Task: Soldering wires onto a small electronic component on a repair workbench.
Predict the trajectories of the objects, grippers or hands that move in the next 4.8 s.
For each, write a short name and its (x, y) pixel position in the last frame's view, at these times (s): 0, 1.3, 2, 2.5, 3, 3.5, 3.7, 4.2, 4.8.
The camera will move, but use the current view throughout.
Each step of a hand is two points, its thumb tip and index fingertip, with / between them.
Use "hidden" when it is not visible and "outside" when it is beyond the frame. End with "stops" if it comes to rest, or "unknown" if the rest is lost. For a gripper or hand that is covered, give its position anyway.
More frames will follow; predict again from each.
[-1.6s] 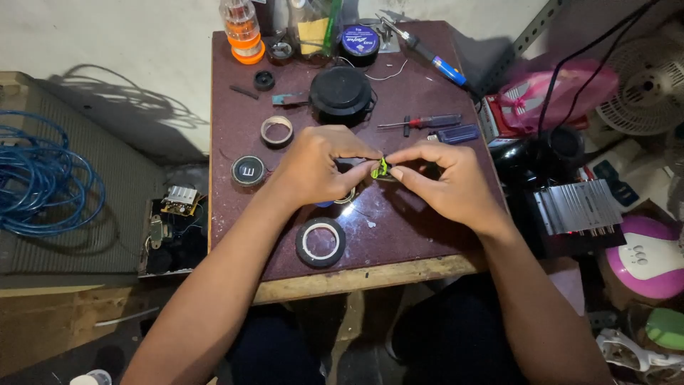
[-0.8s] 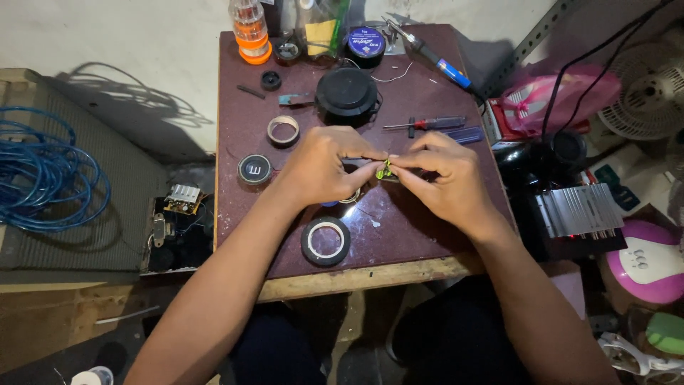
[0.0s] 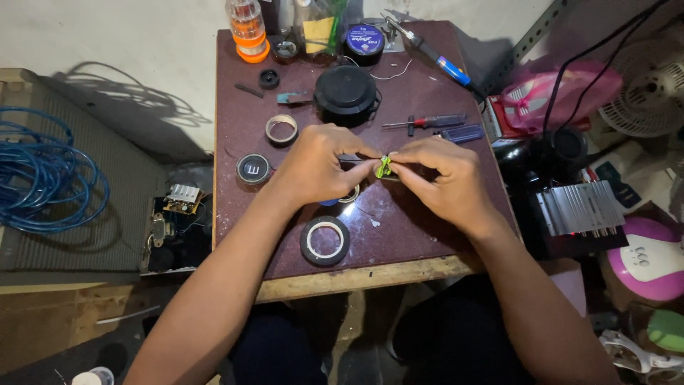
blue and black soldering iron: (432, 56) (438, 53) (465, 21) (484, 53) (447, 58) (425, 73) (423, 77) (421, 76) (416, 76)
left hand: (375, 164)/(382, 158) (381, 173)/(379, 147) (368, 151)/(368, 137) (363, 154)/(367, 140) (381, 165)/(378, 154) (381, 164)/(376, 161) stops
right hand: (391, 163)/(389, 161) (433, 66)/(441, 52) (454, 28)/(462, 9) (493, 37)/(475, 37) (443, 61)/(467, 48) (423, 74)/(412, 59) (418, 80)/(410, 63) (411, 82)/(407, 67) (407, 84)/(401, 67)

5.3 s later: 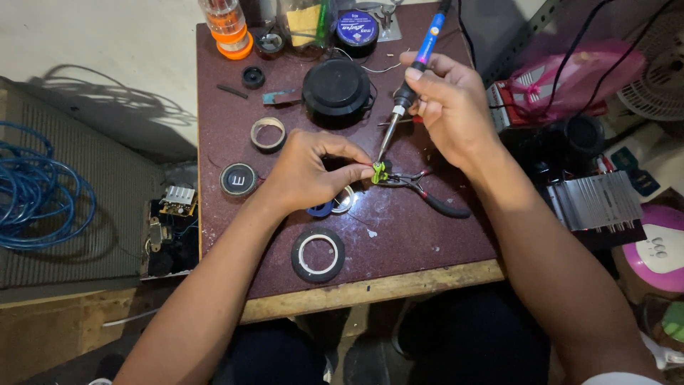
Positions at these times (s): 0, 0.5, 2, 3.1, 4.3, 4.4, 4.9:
blue and black soldering iron: (416, 73) (416, 72) (416, 72) (409, 72) (425, 68) (425, 65) (431, 63)
right hand: (407, 76)/(401, 59) (406, 74)/(402, 59) (405, 77)/(401, 62) (399, 82)/(394, 68) (416, 70)/(412, 56) stops

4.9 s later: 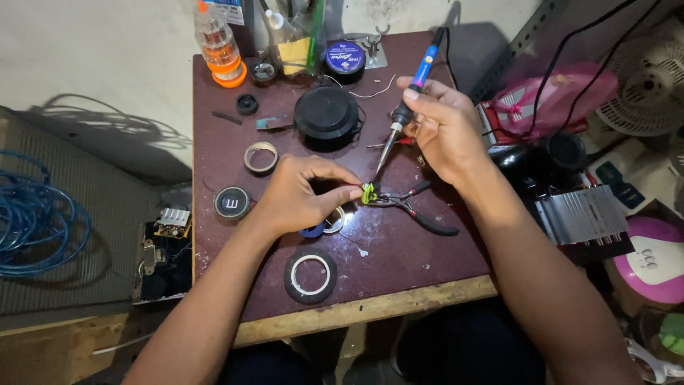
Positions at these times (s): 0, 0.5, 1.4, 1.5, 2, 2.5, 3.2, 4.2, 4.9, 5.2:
blue and black soldering iron: (414, 91) (412, 94) (407, 96) (405, 95) (415, 91) (421, 91) (449, 62) (411, 65) (412, 75) (412, 75)
left hand: (359, 194)/(361, 186) (357, 193)/(361, 186) (363, 197)/(363, 184) (365, 198)/(363, 184) (356, 191)/(356, 187) (357, 188)/(358, 186) (362, 201)/(363, 179) (354, 202)/(361, 181) (357, 208)/(363, 188) (360, 211)/(360, 188)
right hand: (403, 96)/(399, 81) (403, 98)/(397, 83) (401, 98)/(396, 84) (401, 98)/(396, 83) (416, 87)/(409, 78) (421, 85)/(415, 75) (453, 56)/(451, 64) (447, 57)/(435, 76) (438, 50)/(439, 58) (384, 207)/(391, 191)

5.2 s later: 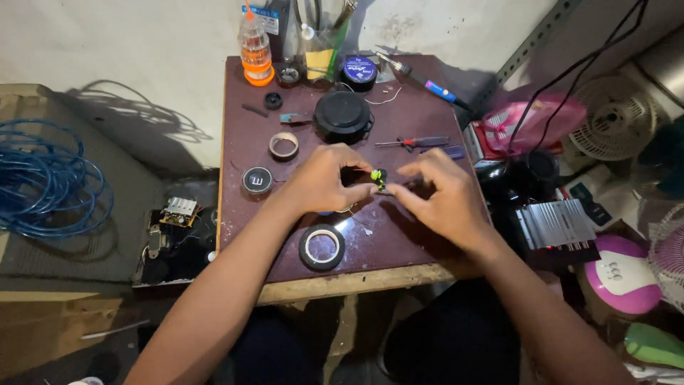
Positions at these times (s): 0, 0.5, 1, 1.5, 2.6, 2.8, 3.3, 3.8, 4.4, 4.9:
short black heat-shrink sleeve: hidden hidden hidden (387, 165) (421, 130) (424, 119) (414, 116) (406, 116) stops
left hand: (372, 189)/(372, 172) (373, 188)/(375, 180) (373, 187)/(376, 180) (373, 186)/(377, 181) (373, 190)/(376, 181) (375, 189)/(382, 175) (370, 160)/(380, 152) (371, 178)/(379, 175) (374, 182)/(380, 178) (377, 178)/(382, 174)
right hand: (391, 187)/(399, 173) (388, 175)/(389, 180) (390, 174)/(389, 175) (396, 167)/(393, 161) (430, 133)/(431, 127) (428, 124)/(429, 117) (410, 122)/(411, 114) (414, 123)/(410, 118) (411, 161)/(402, 155) (392, 177)/(389, 168)

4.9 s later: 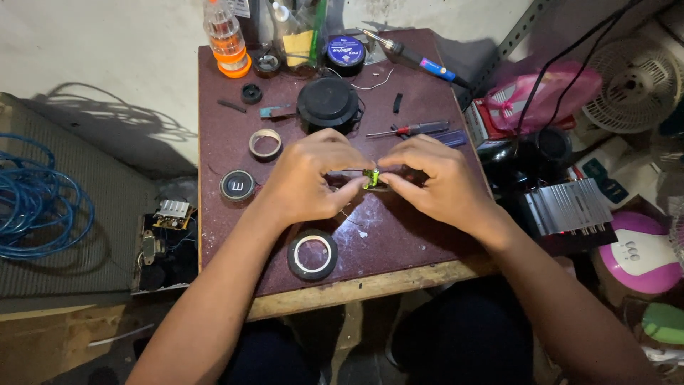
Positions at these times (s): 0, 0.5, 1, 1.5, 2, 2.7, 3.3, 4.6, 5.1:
left hand: (365, 178)/(370, 174) (365, 179)/(370, 175) (364, 179)/(369, 174) (363, 179)/(369, 175) (364, 180)/(371, 174) (364, 178)/(372, 168) (364, 181)/(378, 149) (363, 181)/(375, 154) (362, 180)/(369, 168)

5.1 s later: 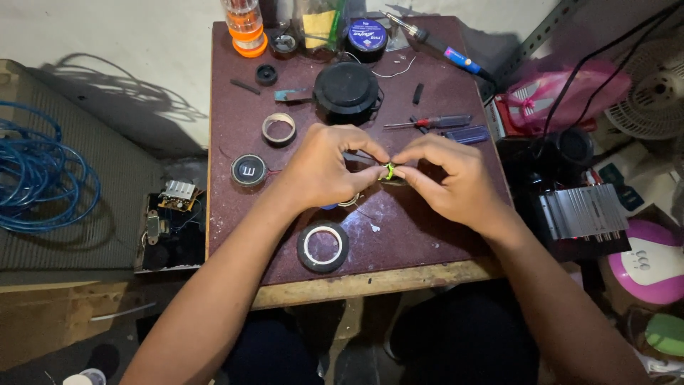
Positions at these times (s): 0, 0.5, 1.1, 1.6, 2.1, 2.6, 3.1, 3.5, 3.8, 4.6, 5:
left hand: (380, 172)/(389, 160) (381, 175)/(388, 162) (381, 175)/(388, 162) (382, 174)/(390, 163) (382, 176)/(396, 150) (380, 177)/(399, 142) (381, 178)/(399, 144) (385, 179)/(400, 139) (384, 179)/(402, 133) (383, 182)/(400, 130) (361, 138)/(371, 116)
right hand: (395, 167)/(393, 161) (396, 169)/(394, 168) (397, 164)/(397, 169) (397, 166)/(395, 163) (398, 164)/(394, 157) (396, 173)/(392, 161) (395, 177)/(390, 157) (449, 212)/(451, 149) (463, 229)/(463, 157) (457, 220)/(454, 161) (465, 194)/(474, 155)

